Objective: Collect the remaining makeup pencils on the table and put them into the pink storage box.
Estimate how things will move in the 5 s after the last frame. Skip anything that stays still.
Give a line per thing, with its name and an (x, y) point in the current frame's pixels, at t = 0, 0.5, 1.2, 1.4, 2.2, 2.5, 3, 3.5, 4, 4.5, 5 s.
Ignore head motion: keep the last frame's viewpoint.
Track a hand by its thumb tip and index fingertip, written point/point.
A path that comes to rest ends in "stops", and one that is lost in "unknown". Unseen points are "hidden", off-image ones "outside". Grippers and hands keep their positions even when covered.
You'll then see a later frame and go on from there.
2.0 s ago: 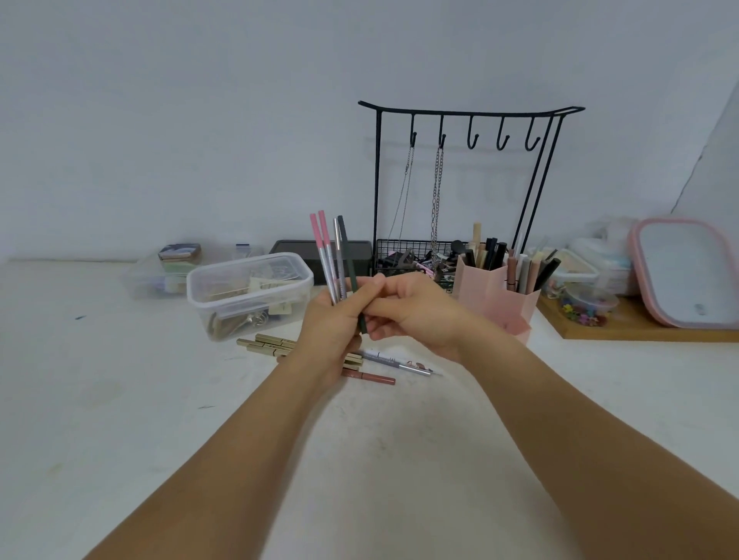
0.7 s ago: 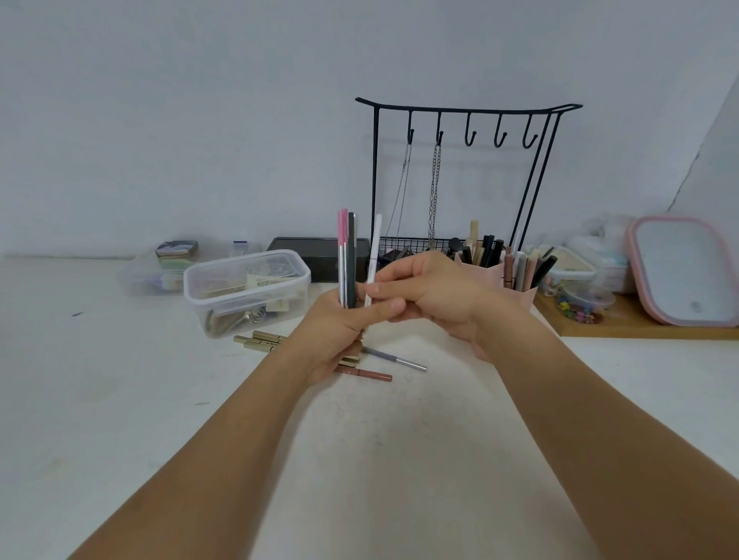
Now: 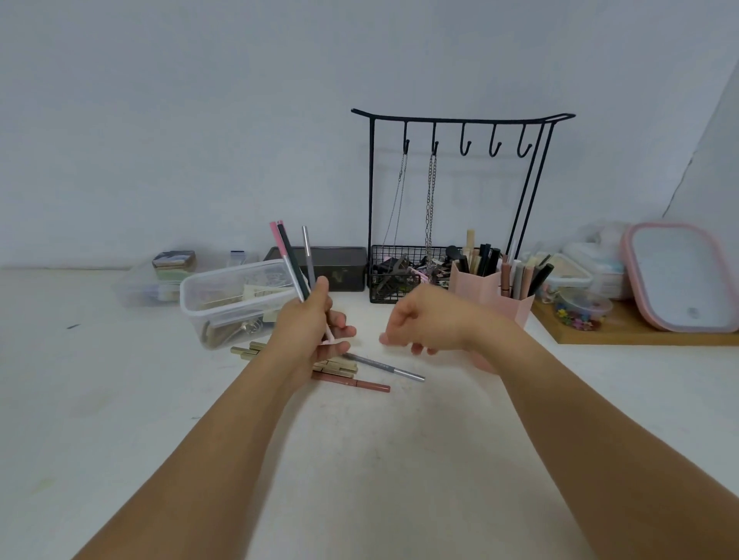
bunch of makeup pencils: (298, 281) (316, 282) (317, 283) (324, 278) (273, 275) (272, 270) (307, 269) (279, 270) (290, 271) (292, 275) (311, 276)
dark green makeup pencil: (299, 278) (317, 279) (321, 280) (328, 276) (275, 277) (273, 271) (310, 273) (278, 271) (291, 275) (292, 277) (316, 276)
gray and silver makeup pencil: (381, 366) (383, 354) (361, 285) (342, 278) hidden hidden hidden hidden hidden hidden hidden
rose-brown makeup pencil: (342, 380) (342, 380) (342, 380) (342, 380) (336, 367) (355, 315) (333, 280) (297, 270) (304, 269) (307, 271) (323, 267)
gold makeup pencil: (307, 356) (307, 356) (307, 356) (307, 356) (307, 356) (307, 356) (307, 356) (307, 356) (306, 359) (356, 288) (325, 283)
left hand: (324, 278)/(334, 304) (348, 294)/(329, 315) (366, 278)/(359, 299) (366, 283)/(362, 303) (303, 280)/(307, 299) (304, 272)/(320, 285) (352, 271)/(365, 289) (307, 262)/(324, 291) (314, 268)/(336, 291) (315, 276)/(338, 287) (346, 272)/(360, 292)
right hand: (379, 336)/(391, 340) (406, 368)/(418, 371) (373, 313)/(379, 328) (352, 312)/(355, 321) (372, 377)/(381, 377) (384, 334)/(388, 340) (341, 306)/(341, 321) (335, 350)/(340, 351) (345, 369)/(352, 369) (391, 294)/(394, 301) (343, 297)/(342, 312)

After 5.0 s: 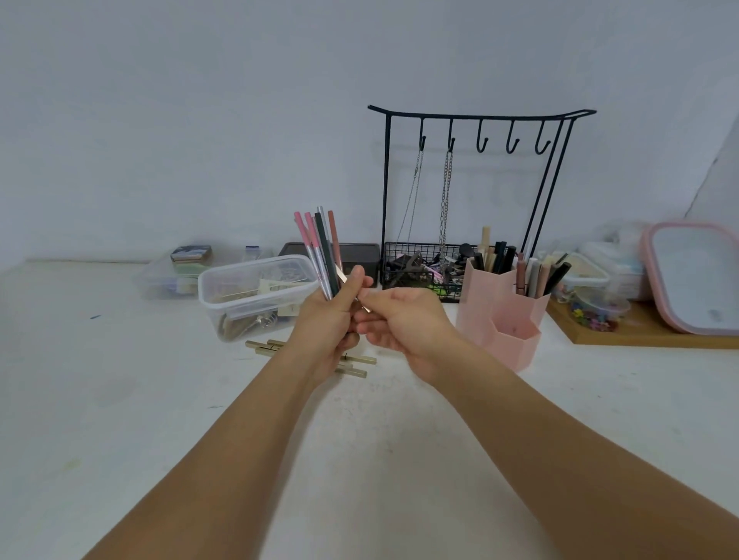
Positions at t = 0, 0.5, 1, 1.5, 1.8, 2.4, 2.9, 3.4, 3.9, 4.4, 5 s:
gold makeup pencil: (342, 277) (331, 278) (332, 273) (332, 269) (327, 268) hidden hidden hidden hidden hidden hidden
gold makeup pencil: (323, 351) (323, 351) (323, 351) (332, 350) (372, 315) (342, 264) (321, 261) (317, 261) (333, 263) (327, 264) hidden
gold makeup pencil: (299, 356) (299, 356) (299, 356) (299, 356) (299, 356) (299, 356) (299, 356) (301, 357) (361, 330) (347, 230) (330, 257)
left hand: (361, 267)/(375, 287) (349, 265)/(358, 299) (339, 271)/(348, 294) (344, 262)/(341, 297) (344, 264)/(345, 294) (365, 261)/(369, 292) (344, 257)/(349, 302) (345, 264)/(332, 296) (355, 260)/(341, 302) (349, 255)/(367, 284) (366, 274)/(359, 300)
right hand: (358, 292)/(356, 307) (352, 305)/(353, 317) (356, 311)/(369, 327) (369, 352)/(371, 362) (397, 324)/(400, 333) (352, 304)/(349, 309) (346, 309)/(339, 313) (338, 366)/(344, 362) (375, 346)/(394, 350) (364, 273)/(374, 282) (347, 318)/(357, 313)

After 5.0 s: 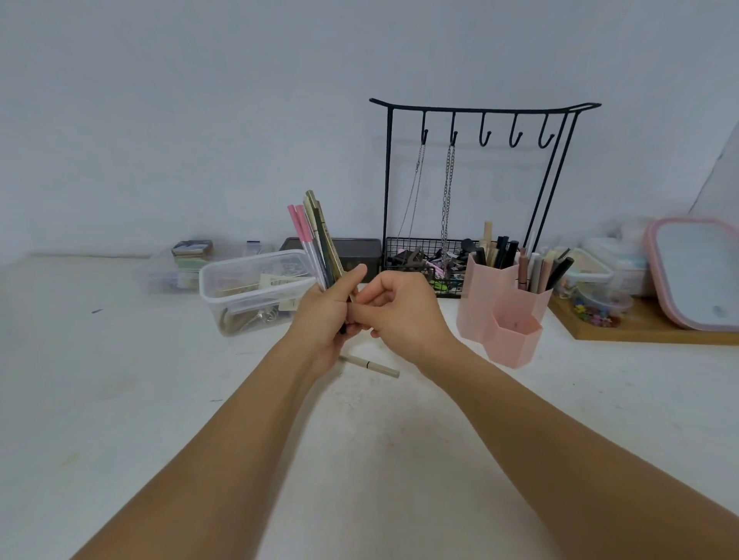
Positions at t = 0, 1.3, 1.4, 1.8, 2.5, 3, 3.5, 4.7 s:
bunch of makeup pencils: (326, 262) (336, 267) (335, 270) (351, 275) (422, 286) (426, 300) (506, 288) (478, 301)
gold makeup pencil: (350, 359) (362, 258) (363, 263) (363, 274) hidden hidden hidden hidden
pink storage box: (502, 309) (502, 309) (502, 309) (502, 309) (502, 309) (502, 309) (502, 309) (458, 331)
left hand: (367, 268)/(360, 295) (363, 261)/(368, 296) (362, 261)/(375, 294) (380, 275)/(387, 304) (409, 314)/(423, 301) (354, 277)/(392, 294) (401, 295)/(413, 305) (460, 377)/(445, 365)
right hand: (348, 312)/(358, 308) (362, 285)/(365, 295) (364, 287)/(366, 295) (376, 298)/(375, 306) (417, 213)/(428, 253) (399, 250)/(406, 275) (476, 277)/(497, 302) (447, 286)/(453, 301)

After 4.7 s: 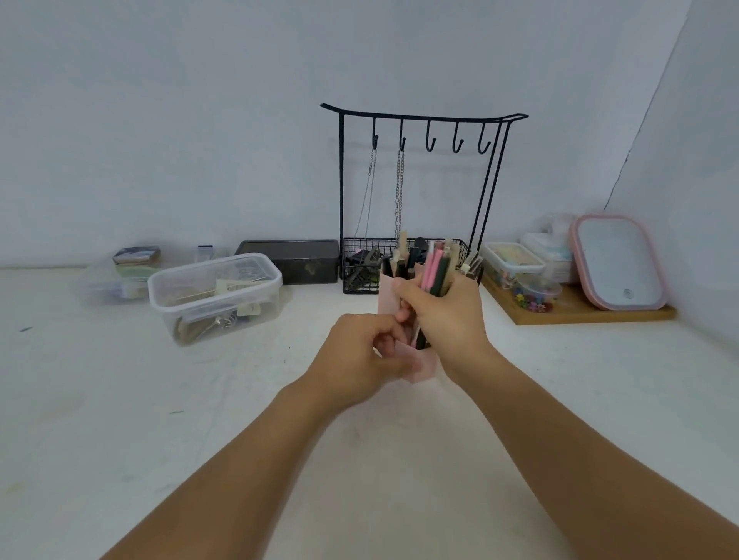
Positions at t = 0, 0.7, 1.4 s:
bunch of makeup pencils: (430, 296) (429, 303) (410, 275)
pink storage box: (412, 324) (404, 328) (387, 297)
left hand: (417, 367)/(403, 356) (421, 368)/(396, 361) (373, 310)/(361, 286)
right hand: (401, 284)/(407, 297) (408, 284)/(455, 227) (402, 289)/(445, 268)

